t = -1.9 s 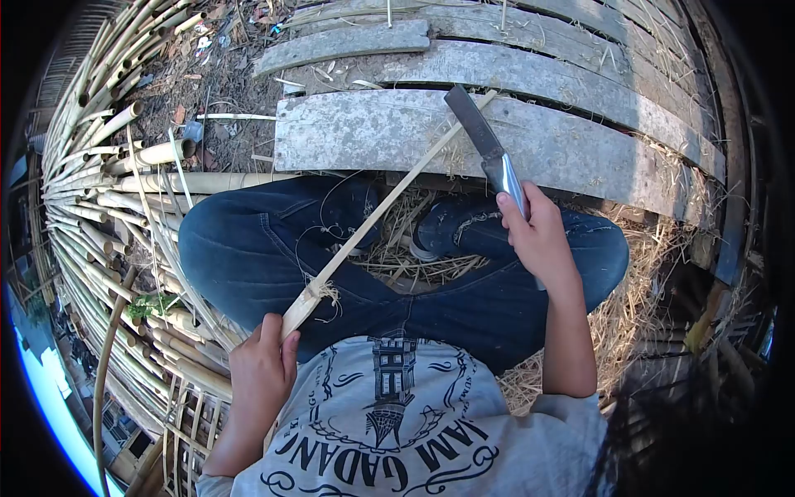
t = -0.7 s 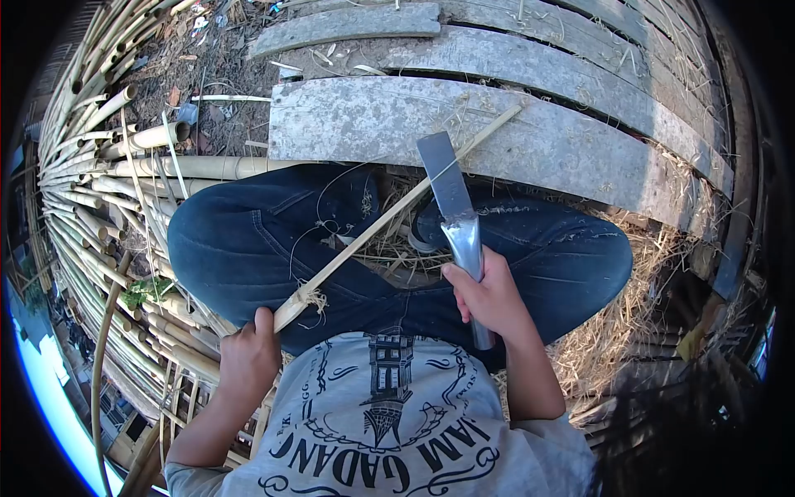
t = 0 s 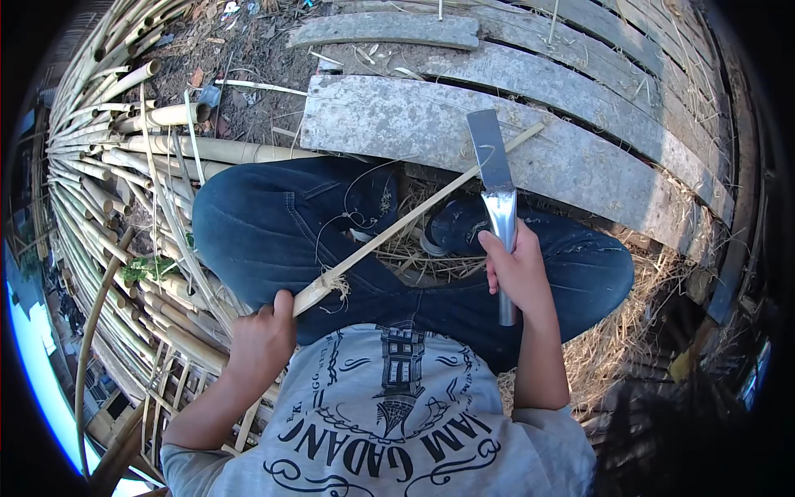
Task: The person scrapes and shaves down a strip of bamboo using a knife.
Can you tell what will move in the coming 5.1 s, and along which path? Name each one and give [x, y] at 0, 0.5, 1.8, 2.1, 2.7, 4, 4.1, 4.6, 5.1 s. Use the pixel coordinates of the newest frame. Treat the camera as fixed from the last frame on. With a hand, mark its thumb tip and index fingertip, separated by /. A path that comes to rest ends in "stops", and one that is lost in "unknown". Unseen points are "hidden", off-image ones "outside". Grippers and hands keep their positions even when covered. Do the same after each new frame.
thin bamboo strip: [391, 230] [395, 210] [500, 213] [527, 188] [520, 183] [516, 187] [522, 183] [506, 191] [520, 189]
knife with metal handle: [499, 201] [453, 239] [504, 260] [500, 250] [491, 239] [503, 243] [503, 238] [487, 240] [501, 226]
left hand: [285, 317]/[280, 312] [297, 308]/[290, 308] [377, 262]/[368, 255] [406, 226]/[399, 219] [408, 213]/[401, 208] stops
right hand: [472, 241]/[477, 238] [442, 278]/[443, 264] [482, 305]/[489, 292] [484, 291]/[490, 276] [474, 287]/[481, 275] [485, 295]/[489, 284] [483, 291]/[488, 282] [470, 294]/[477, 284] [484, 271]/[492, 264]

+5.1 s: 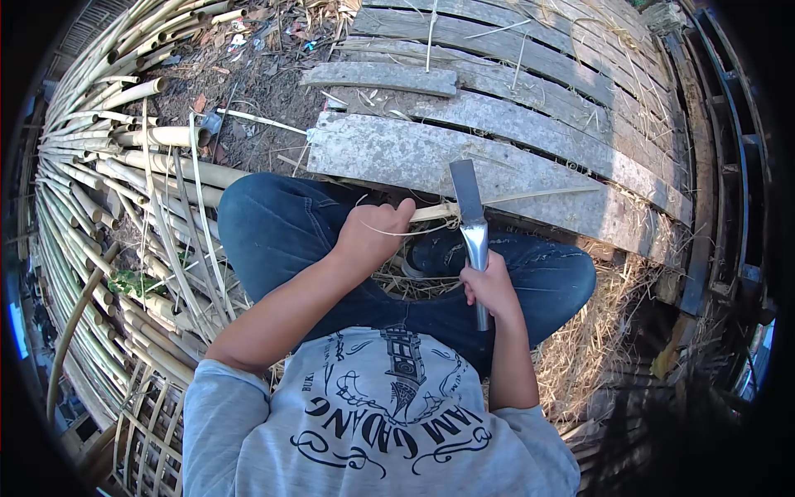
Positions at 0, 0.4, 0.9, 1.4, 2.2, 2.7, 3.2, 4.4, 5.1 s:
thin bamboo strip: [488, 203] [489, 206] [500, 206] [486, 209] [491, 214] [489, 206] [500, 199] [511, 186] [512, 199]
knife with metal handle: [475, 235] [474, 239] [484, 233] [444, 247] [514, 220] [508, 219] [520, 212] [522, 232] [521, 241]
left hand: [400, 221]/[396, 216] [400, 221]/[398, 215] [404, 220]/[401, 213] [399, 220]/[397, 212] [421, 232]/[396, 224] [430, 233]/[406, 256] [429, 235]/[409, 254] [422, 248]/[403, 249] [436, 259]/[419, 268]
right hand: [463, 273]/[469, 266] [463, 285]/[466, 278] [464, 269]/[470, 269] [442, 296]/[447, 289] [467, 232]/[482, 232] [458, 234]/[474, 231] [471, 228]/[487, 225] [527, 253]/[537, 241] [544, 252]/[560, 238]

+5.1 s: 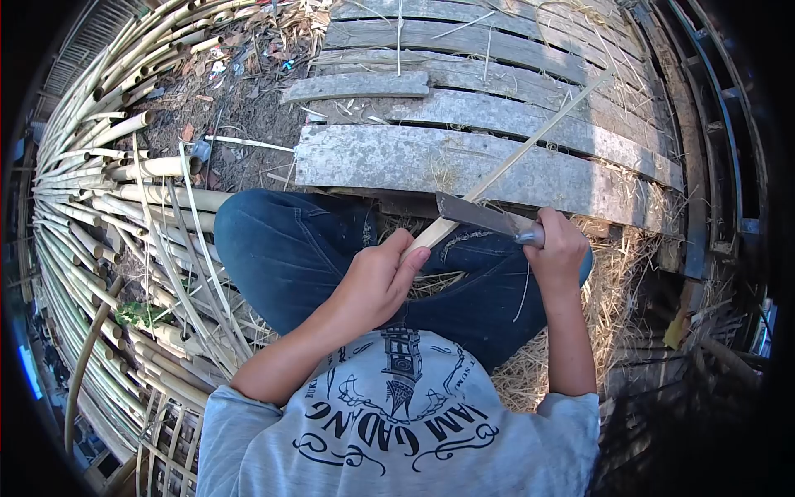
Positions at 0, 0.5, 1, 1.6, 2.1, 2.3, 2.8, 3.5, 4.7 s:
thin bamboo strip: [487, 181] [473, 154] [488, 166] [484, 179] [477, 143] [489, 155] [487, 168] [500, 157] [500, 148]
knife with metal handle: [507, 225] [522, 207] [548, 202] [527, 225] [492, 232] [485, 224] [549, 189] [508, 204] [485, 221]
left hand: [421, 249]/[407, 260] [414, 234]/[402, 251] [425, 247]/[419, 276] [418, 243]/[406, 266] [417, 223]/[408, 251] [425, 233]/[419, 265] [417, 249]/[404, 265] [437, 241]/[427, 274] [443, 249]/[432, 269]
right hand: [532, 233]/[544, 216] [515, 232]/[531, 230] [509, 214]/[520, 216] [488, 249]/[498, 265] [500, 251]/[512, 240] [485, 244]/[502, 249] [551, 207]/[558, 214] [526, 221]/[533, 214] [492, 240]/[502, 240]

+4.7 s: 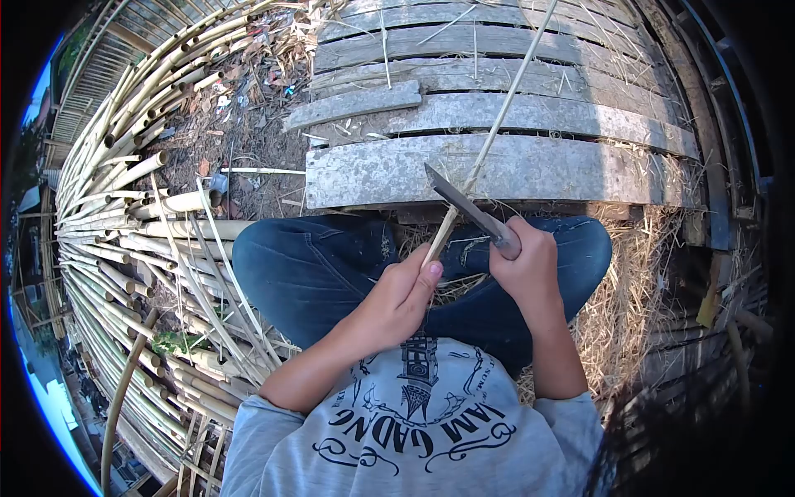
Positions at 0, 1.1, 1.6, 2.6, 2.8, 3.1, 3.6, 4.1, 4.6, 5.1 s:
thin bamboo strip: [484, 149] [475, 162] [484, 171] [505, 222] [467, 193] [459, 152] [476, 147] [485, 138] [504, 165] [470, 144]
knife with metal handle: [487, 224] [572, 192] [572, 184] [502, 254] [511, 232] [534, 216] [490, 248] [495, 267] [495, 257] [513, 240]
left hand: [439, 260]/[433, 279] [413, 262]/[397, 270] [413, 268]/[410, 289] [410, 279]/[400, 311] [396, 273]/[383, 296] [392, 253]/[375, 260] [420, 263]/[405, 265] [410, 243]/[405, 237] [407, 241]/[398, 243] [381, 234]/[372, 248]
right hand: [496, 243]/[506, 241] [562, 219]/[568, 224] [547, 213]/[554, 224] [498, 244]/[516, 240] [506, 249]/[514, 235] [503, 235]/[522, 221] [466, 271]/[480, 278] [466, 306]/[472, 316] [474, 297]/[482, 308] [494, 267]/[497, 280]

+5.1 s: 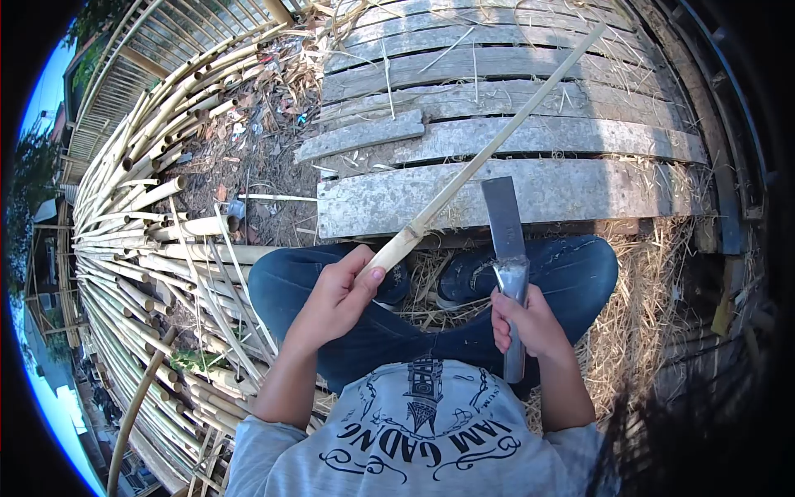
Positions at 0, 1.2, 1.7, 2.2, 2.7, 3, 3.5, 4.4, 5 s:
thin bamboo strip: [463, 178] [498, 207] [491, 214] [494, 213] [476, 177] [444, 178] [493, 196] [494, 165] [513, 204]
knife with metal handle: [511, 268] [500, 271] [476, 267] [478, 267] [497, 262] [548, 261] [471, 262] [481, 263] [534, 241]
left hand: [381, 267]/[373, 280] [398, 264]/[389, 269] [400, 264]/[394, 259] [405, 264]/[399, 256] [403, 253]/[397, 251] [388, 245]/[380, 247] [416, 254]/[412, 247] [417, 253]/[417, 263] [425, 271]/[420, 288]
right hand: [492, 295]/[496, 307] [478, 293]/[481, 306] [458, 290]/[469, 299] [475, 283]/[472, 304] [474, 278]/[474, 291] [549, 254]/[529, 262] [472, 268]/[459, 290] [467, 278]/[468, 290] [494, 255]/[495, 225]

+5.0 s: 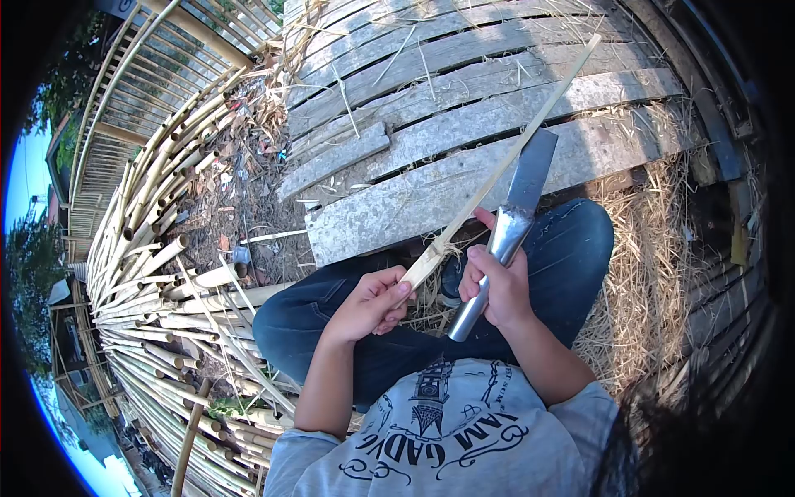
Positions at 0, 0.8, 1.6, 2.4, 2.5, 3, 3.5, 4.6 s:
thin bamboo strip: [481, 193] [452, 192] [447, 195] [444, 207] [445, 213] [443, 199] [457, 215] [454, 220]
knife with metal handle: [511, 225] [458, 253] [504, 209] [524, 198] [484, 258] [482, 237] [482, 258] [464, 260]
left hand: [407, 279]/[408, 297] [419, 293]/[418, 303] [422, 312]/[428, 326] [410, 312]/[408, 337] [414, 313]/[414, 338] [412, 313]/[418, 340] [432, 329]/[434, 342] [431, 332]/[428, 344]
right hand: [471, 249]/[469, 218] [462, 265]/[473, 260] [511, 231]/[521, 233] [518, 227]/[530, 225] [505, 254]/[517, 248] [498, 253]/[507, 250] [503, 260]/[511, 256] [489, 258]/[498, 246]

